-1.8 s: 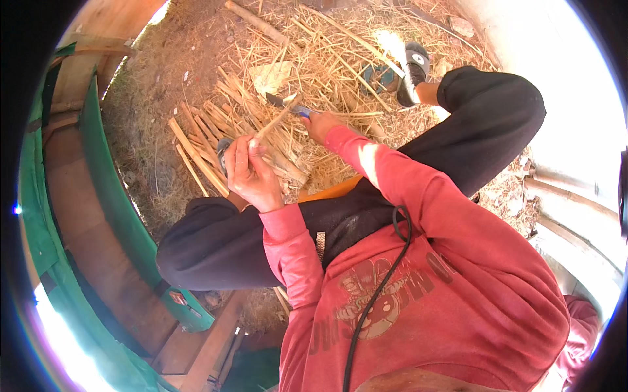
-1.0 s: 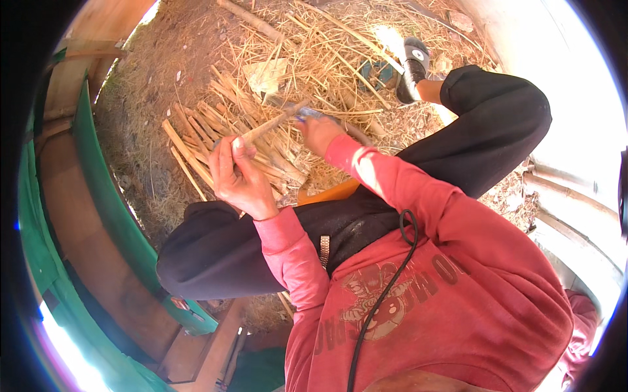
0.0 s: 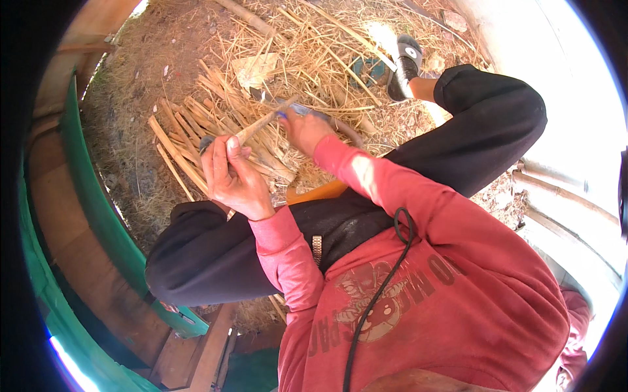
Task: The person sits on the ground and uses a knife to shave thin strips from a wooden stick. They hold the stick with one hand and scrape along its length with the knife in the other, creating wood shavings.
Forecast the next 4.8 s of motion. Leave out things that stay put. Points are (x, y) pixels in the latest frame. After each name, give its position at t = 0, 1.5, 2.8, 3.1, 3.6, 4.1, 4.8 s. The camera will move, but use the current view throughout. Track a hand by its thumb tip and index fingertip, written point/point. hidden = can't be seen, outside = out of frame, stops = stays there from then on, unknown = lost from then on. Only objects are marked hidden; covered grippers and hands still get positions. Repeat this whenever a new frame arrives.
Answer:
thin wooden stick: (252, 129) (246, 132) (255, 152) (255, 150) (265, 147) (255, 153) (258, 145)
blue-handled knife: (279, 114) (299, 101) (276, 144) (262, 156) (282, 141) (261, 147) (310, 114)
left hand: (230, 140)/(229, 135) (227, 146)/(228, 140) (238, 169)/(233, 161) (238, 169)/(235, 161) (247, 167)/(245, 158) (237, 169)/(234, 163) (239, 160)/(237, 153)
right hand: (283, 121)/(291, 116) (303, 105)/(311, 104) (284, 156)/(290, 147) (277, 175)/(273, 159) (289, 152)/(297, 144) (272, 159)/(277, 149) (321, 123)/(324, 119)

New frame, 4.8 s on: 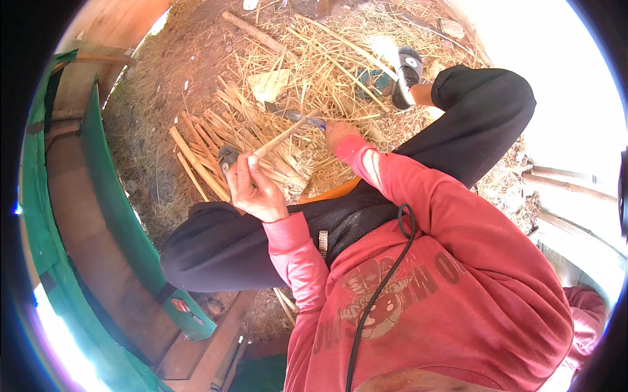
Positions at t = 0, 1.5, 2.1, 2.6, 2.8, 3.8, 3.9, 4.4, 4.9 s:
blue-handled knife: (320, 125) (294, 134) (272, 144) (282, 137) (353, 133) (279, 145) (302, 130) (308, 125) (274, 141)
right hand: (330, 133)/(333, 130) (298, 146)/(304, 138) (286, 157)/(289, 143) (303, 142)/(303, 134) (345, 130)/(348, 129) (287, 153)/(297, 148) (301, 138)/(312, 135) (307, 129)/(316, 132) (278, 152)/(283, 147)

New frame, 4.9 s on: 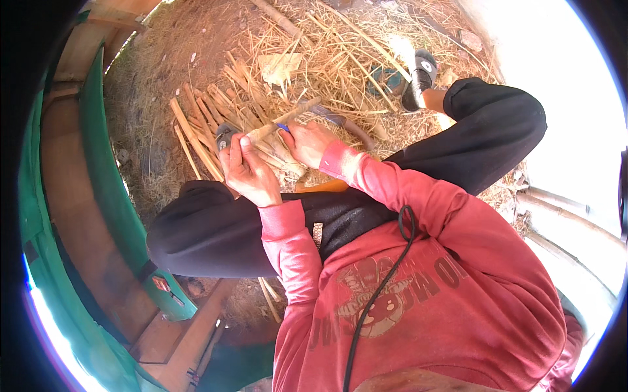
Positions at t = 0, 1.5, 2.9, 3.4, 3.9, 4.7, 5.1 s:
thin wooden stick: (265, 130) (261, 132) (260, 133) (249, 150) (217, 116) (271, 110) (268, 111)
blue-handled knife: (280, 125) (287, 136) (309, 110) (336, 102) (340, 97) (273, 122) (284, 116)
left hand: (247, 142)/(246, 137) (241, 142)/(240, 140) (241, 144)/(239, 139) (202, 179)/(204, 173) (183, 140)/(181, 134) (253, 123)/(249, 118) (251, 123)/(248, 119)
right hand: (283, 137)/(288, 132) (296, 140)/(302, 140) (312, 115)/(323, 111) (334, 106)/(340, 107) (335, 105)/(343, 106) (284, 135)/(291, 125) (287, 126)/(293, 117)

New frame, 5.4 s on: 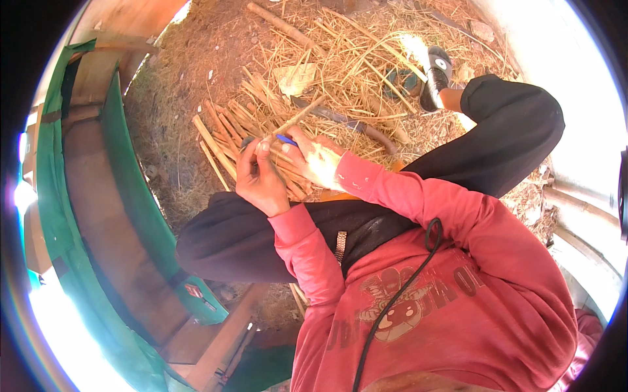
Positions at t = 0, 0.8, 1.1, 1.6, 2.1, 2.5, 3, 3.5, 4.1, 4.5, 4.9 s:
blue-handled knife: (279, 137) (298, 128) (310, 120) (327, 109) (339, 108) (320, 105) (341, 98) (300, 125) (290, 131) (316, 116) (365, 101)
left hand: (262, 146)/(259, 142) (268, 146)/(267, 147) (271, 143)/(271, 145) (259, 144)/(261, 147) (248, 149)/(249, 149) (257, 142)/(255, 140) (249, 155)/(250, 154) (261, 146)/(259, 143) (258, 148)/(258, 144) (255, 147)/(255, 143) (252, 146)/(253, 143)
right hand: (288, 149)/(291, 140) (306, 142)/(311, 132) (312, 130)/(318, 121) (335, 117)/(339, 112) (335, 117)/(341, 116) (325, 110)/(331, 105) (340, 105)/(347, 105) (301, 136)/(307, 130) (299, 135)/(306, 129) (313, 126)/(320, 120) (353, 119)/(358, 115)

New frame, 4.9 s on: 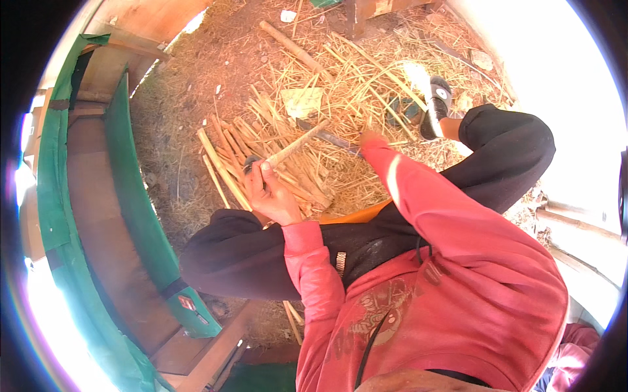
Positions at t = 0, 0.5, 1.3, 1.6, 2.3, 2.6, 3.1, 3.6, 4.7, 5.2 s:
thin wooden stick: (282, 155) (279, 154) (276, 162) (288, 154) (281, 160) (281, 151) (282, 156) (286, 150) (285, 153) (285, 169)
blue-handled knife: (367, 127) (311, 136) (332, 131) (303, 155) (289, 157) (348, 141) (307, 144) (332, 121) (349, 122) (306, 163)
left hand: (261, 166)/(261, 163) (259, 168)/(256, 164) (254, 177)/(253, 173) (270, 167)/(269, 163) (263, 172)/(263, 166) (258, 159)/(258, 153) (261, 167)/(260, 160) (262, 164)/(264, 157) (260, 166)/(265, 158) (264, 170)/(268, 163)
right hand: (355, 145)/(359, 142) (315, 140)/(320, 136) (329, 135)/(339, 140) (306, 160)/(312, 159) (296, 163)/(302, 153) (341, 142)/(345, 141) (307, 151)/(315, 146) (339, 130)/(340, 127) (350, 126)/(357, 126) (311, 173)/(315, 168)

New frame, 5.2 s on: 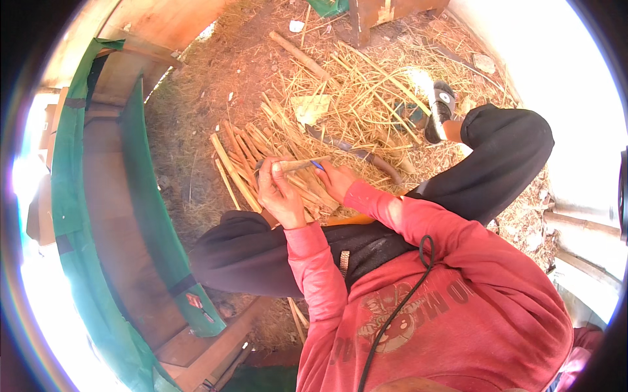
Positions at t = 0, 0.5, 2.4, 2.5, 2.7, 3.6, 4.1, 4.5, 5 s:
thin wooden stick: (292, 166) (279, 171) (297, 158) (296, 159) (297, 156) (301, 155) (302, 154) (305, 151) (296, 156)
blue-handled knife: (314, 163) (324, 163) (313, 158) (311, 159) (304, 158) (329, 164) (312, 141) (309, 159) (339, 154)
left hand: (272, 165)/(276, 160) (254, 176)/(261, 168) (279, 167)/(280, 162) (278, 168)/(279, 163) (282, 166)/(286, 160) (284, 165)/(286, 159) (286, 163)/(289, 159) (283, 164)/(291, 162) (272, 164)/(278, 161)
right hand: (318, 172)/(323, 168) (328, 169)/(332, 164) (317, 168)/(323, 160) (317, 169)/(323, 161) (315, 168)/(321, 159) (333, 175)/(340, 171) (321, 153)/(323, 150) (318, 165)/(324, 171) (334, 156)/(346, 165)

